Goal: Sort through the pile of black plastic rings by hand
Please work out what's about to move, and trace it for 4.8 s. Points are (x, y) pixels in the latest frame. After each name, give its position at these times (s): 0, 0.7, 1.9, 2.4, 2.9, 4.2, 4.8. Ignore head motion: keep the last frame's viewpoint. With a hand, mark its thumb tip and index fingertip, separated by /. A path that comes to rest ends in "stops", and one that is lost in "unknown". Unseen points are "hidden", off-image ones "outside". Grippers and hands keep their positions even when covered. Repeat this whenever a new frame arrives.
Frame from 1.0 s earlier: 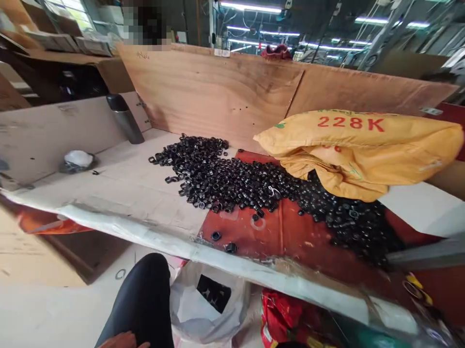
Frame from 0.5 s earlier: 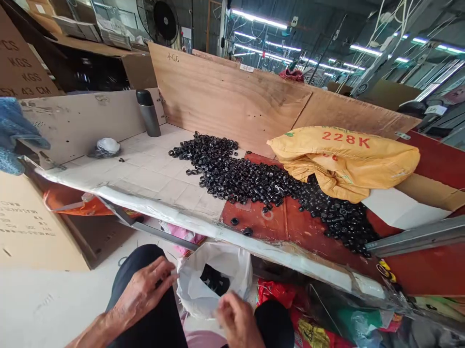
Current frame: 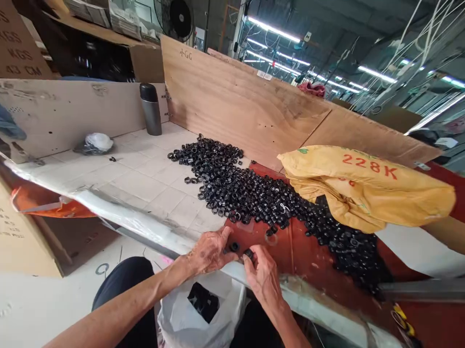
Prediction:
black plastic ring: (235, 246) (234, 249) (233, 223) (231, 229) (236, 233) hidden hidden
right hand: (250, 254)/(249, 250) (245, 254)/(243, 247) (257, 229)/(258, 220) (257, 227)/(254, 220) (258, 229)/(255, 222) (331, 263)/(371, 265) (290, 237)/(306, 220)

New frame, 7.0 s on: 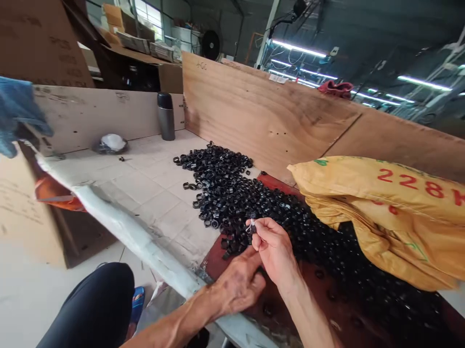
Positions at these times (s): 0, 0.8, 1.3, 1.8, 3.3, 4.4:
small white scrap strip: (251, 224) (265, 244) (259, 242) hidden hidden hidden
right hand: (253, 223)/(256, 228) (267, 244)/(276, 242) (264, 246)/(265, 244) unknown

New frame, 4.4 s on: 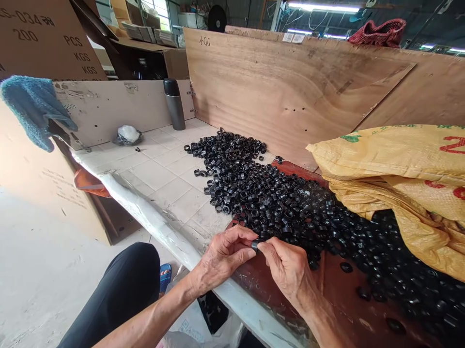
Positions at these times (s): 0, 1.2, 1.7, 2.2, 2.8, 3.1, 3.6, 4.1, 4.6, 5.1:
black plastic ring: (255, 245) (254, 248) (243, 275) stops
left hand: (256, 250)/(258, 239) (251, 253)/(258, 244) (248, 252)/(247, 247) (248, 253)/(254, 245) (258, 253)/(260, 253) (260, 250)/(253, 243) (258, 252)/(256, 238) stops
right hand: (264, 244)/(264, 259) (258, 249)/(261, 259) (265, 253)/(265, 247) (259, 254)/(256, 249) (278, 236)/(275, 237) (270, 240)/(269, 236) (263, 248)/(261, 241) (262, 247)/(261, 239) (263, 248)/(258, 244) (261, 246)/(256, 243)

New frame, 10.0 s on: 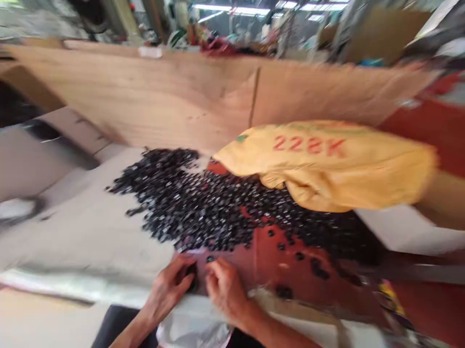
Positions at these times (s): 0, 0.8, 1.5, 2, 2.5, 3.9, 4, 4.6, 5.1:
left hand: (192, 273)/(193, 267) (180, 279)/(186, 273) (173, 258)/(179, 255) (178, 267)/(181, 258) (178, 271)/(177, 267) (173, 277)/(172, 265) (173, 277)/(174, 266) (170, 279)/(174, 269) (169, 279)/(172, 267)
right hand: (204, 276)/(205, 273) (202, 276)/(196, 265) (185, 265)/(184, 263) (187, 264)/(188, 258) (181, 269)/(181, 263) (182, 269)/(179, 267) (182, 269)/(180, 263) (182, 274)/(180, 266) (180, 272)/(180, 272)

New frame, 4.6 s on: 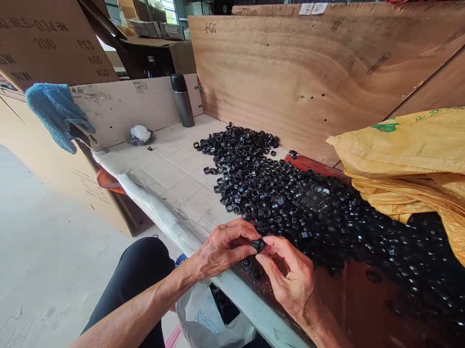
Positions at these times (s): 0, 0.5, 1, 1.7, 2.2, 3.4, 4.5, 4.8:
black plastic ring: (258, 245) (257, 242) (255, 242) (257, 259) hidden hidden hidden hidden
left hand: (257, 250)/(261, 242) (254, 250)/(258, 239) (254, 250)/(256, 240) (250, 259)/(263, 258) (258, 267)/(263, 264) (263, 244)/(261, 231) (265, 246)/(266, 236) (266, 245)/(264, 235)
right hand: (264, 254)/(263, 243) (266, 250)/(260, 250) (260, 256)/(262, 266) (260, 251)/(264, 272) (272, 242)/(267, 234) (269, 243)/(271, 236) (269, 244)/(269, 235) (270, 247)/(266, 240)

